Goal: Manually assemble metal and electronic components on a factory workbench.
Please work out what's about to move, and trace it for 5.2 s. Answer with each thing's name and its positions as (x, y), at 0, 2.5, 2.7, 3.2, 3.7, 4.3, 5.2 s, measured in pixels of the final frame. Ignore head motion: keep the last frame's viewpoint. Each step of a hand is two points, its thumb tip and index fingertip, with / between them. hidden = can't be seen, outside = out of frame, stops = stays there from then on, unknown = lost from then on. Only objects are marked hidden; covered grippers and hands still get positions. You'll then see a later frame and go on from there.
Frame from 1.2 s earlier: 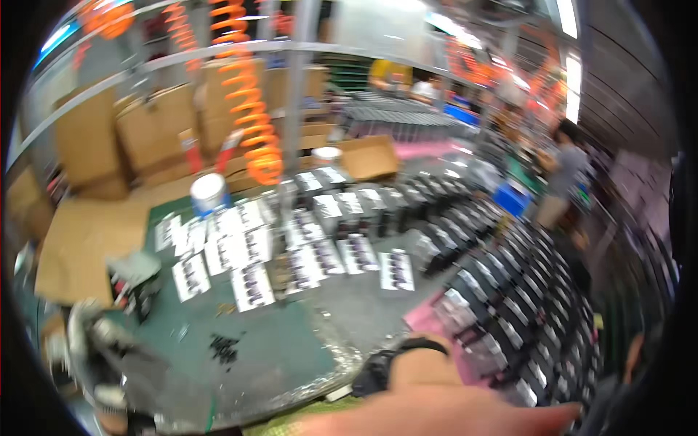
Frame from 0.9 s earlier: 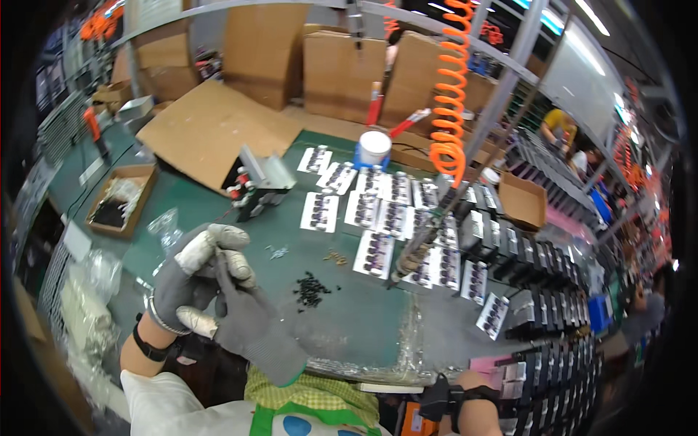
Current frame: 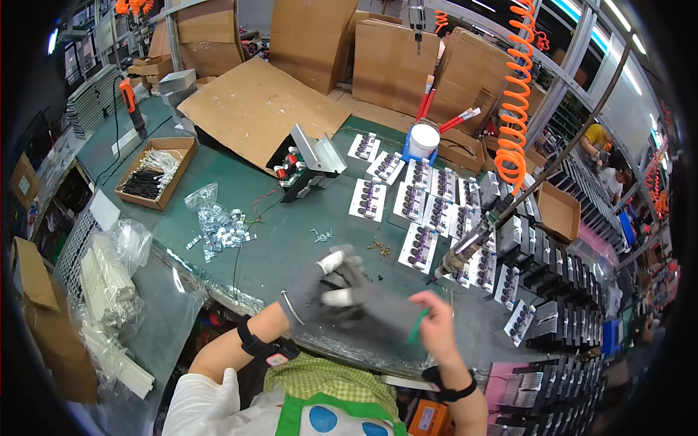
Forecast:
black electronic assembly with silver metal bracket: (306, 163) (306, 163) (317, 164) (316, 151) (289, 210) (308, 252) (319, 260)
left hand: (335, 253)/(347, 247) (306, 185)/(290, 124) (307, 179)/(300, 124) (300, 171)/(280, 113) (285, 260)/(236, 182) (311, 294)/(264, 244) (310, 297)/(261, 246)
right hand: (413, 315)/(406, 298) (424, 353)/(427, 352) (422, 353)/(425, 354) (422, 352)/(425, 352) (425, 345)/(427, 343) (417, 346)/(421, 343) (398, 340)/(402, 337)

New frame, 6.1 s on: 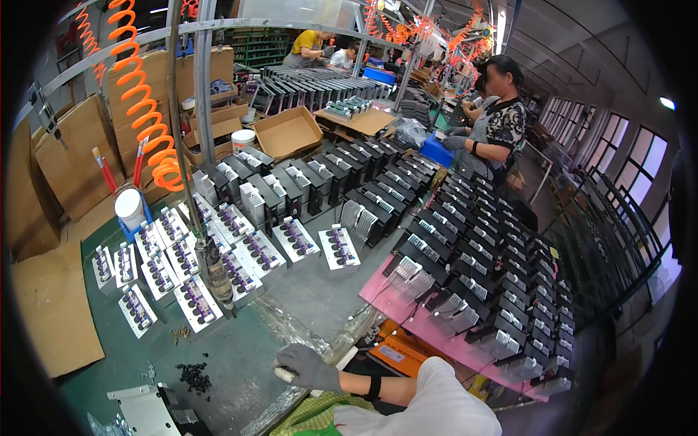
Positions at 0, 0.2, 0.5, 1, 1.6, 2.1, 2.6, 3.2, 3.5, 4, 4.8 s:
black electronic assembly with silver metal bracket: (153, 414) (152, 415) (153, 414) (153, 412) (151, 410) (142, 396) (78, 339) (92, 370) (107, 396) (148, 416) (156, 422)
left hand: (186, 432)/outside (187, 432)/outside (186, 433)/(129, 433) (184, 431)/(129, 434) (184, 433)/(128, 431) (157, 415)/(112, 409) (84, 337)/(52, 343) (127, 399)/(65, 380) unknown
right hand: (278, 371)/(278, 365) (278, 372)/(277, 365) (277, 372)/(278, 365) (278, 372)/(278, 365) (278, 371)/(279, 364) (289, 371)/(285, 364) (293, 368)/(288, 362) (284, 372)/(279, 366) (289, 377)/(281, 372) (274, 383)/(271, 377) outside

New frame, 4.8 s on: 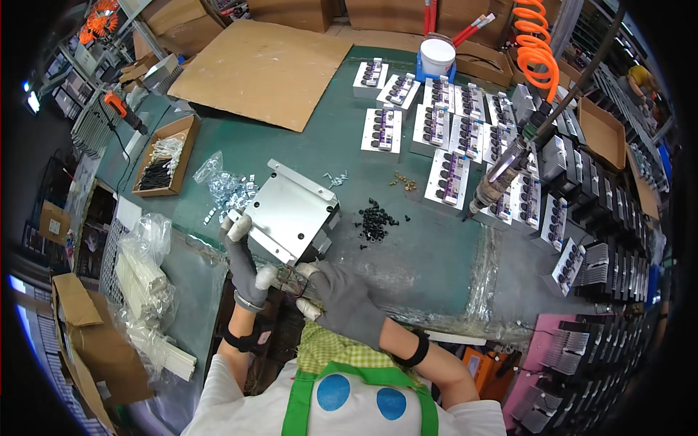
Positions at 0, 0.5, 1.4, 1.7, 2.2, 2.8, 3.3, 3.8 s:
black electronic assembly with silver metal bracket: (291, 216) (292, 217) (287, 222) (283, 219) (267, 193) (280, 187) (288, 204) (291, 211)
left hand: (277, 276)/(238, 216) (246, 232)/(247, 215) (236, 228)/(237, 211) (231, 220)/(234, 205) (236, 188)/(247, 178) (228, 181)/(233, 167) (235, 200)/(240, 187) (236, 209)/(242, 197)
right hand: (302, 305)/(308, 270) (324, 308)/(321, 281) (355, 297)/(357, 275) (358, 299)/(363, 280) (425, 371)/(431, 362) (455, 358)/(457, 364) (451, 330)/(461, 329) (449, 419)/(465, 414)

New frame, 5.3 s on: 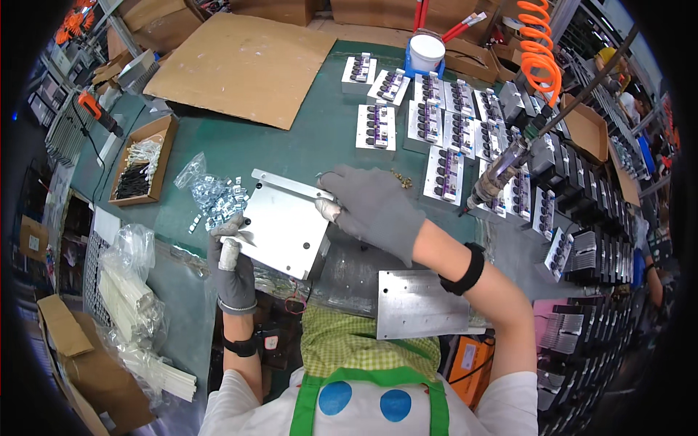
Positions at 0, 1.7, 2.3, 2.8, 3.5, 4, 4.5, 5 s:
black electronic assembly with silver metal bracket: (284, 228) (396, 280) (393, 275) (392, 275) (426, 285) (434, 284) (435, 286) (451, 290)
rectangular aluminum heat sink: (425, 304) (425, 304) (425, 304) (425, 304) (425, 304) (425, 304) (425, 304) (432, 235)
left hand: (230, 244)/(228, 222) (340, 306)/(336, 292) (339, 304)/(335, 282) (339, 310)/(329, 278) (377, 328)/(376, 301) (361, 324)/(341, 274) (389, 333)/(377, 271) (402, 321)/(399, 282)
right hand: (323, 206)/(328, 183) (441, 280)/(445, 232) (446, 254)/(436, 236) (453, 254)/(448, 230) (463, 260)/(460, 241) (461, 260)/(462, 242) (484, 309)/(501, 271) (447, 325)/(460, 309)

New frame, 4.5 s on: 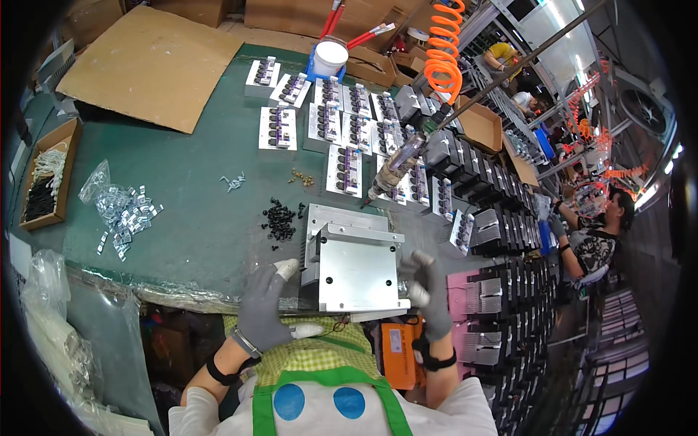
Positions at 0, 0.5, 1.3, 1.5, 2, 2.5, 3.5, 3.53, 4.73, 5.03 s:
black electronic assembly with silver metal bracket: (356, 271) (370, 275) (453, 271) (459, 268) (430, 280) (426, 270) (430, 267) (430, 265) (424, 261) (423, 259)
rectangular aluminum heat sink: (341, 222) (342, 226) (348, 239) stops
left hand: (322, 325)/(297, 266) (328, 314)/(318, 276) (345, 287)/(340, 239) (337, 282)/(331, 236) (300, 287)/(292, 249) (297, 284)/(285, 248) stops
right hand: (406, 286)/(413, 252) (372, 310)/(380, 294) (437, 299)/(445, 289) (458, 292)/(453, 286) (445, 291)/(442, 297) (431, 290)/(433, 282) (435, 286)/(437, 280) (436, 283)/(437, 279) (432, 274)/(436, 270) (431, 272)/(434, 269)

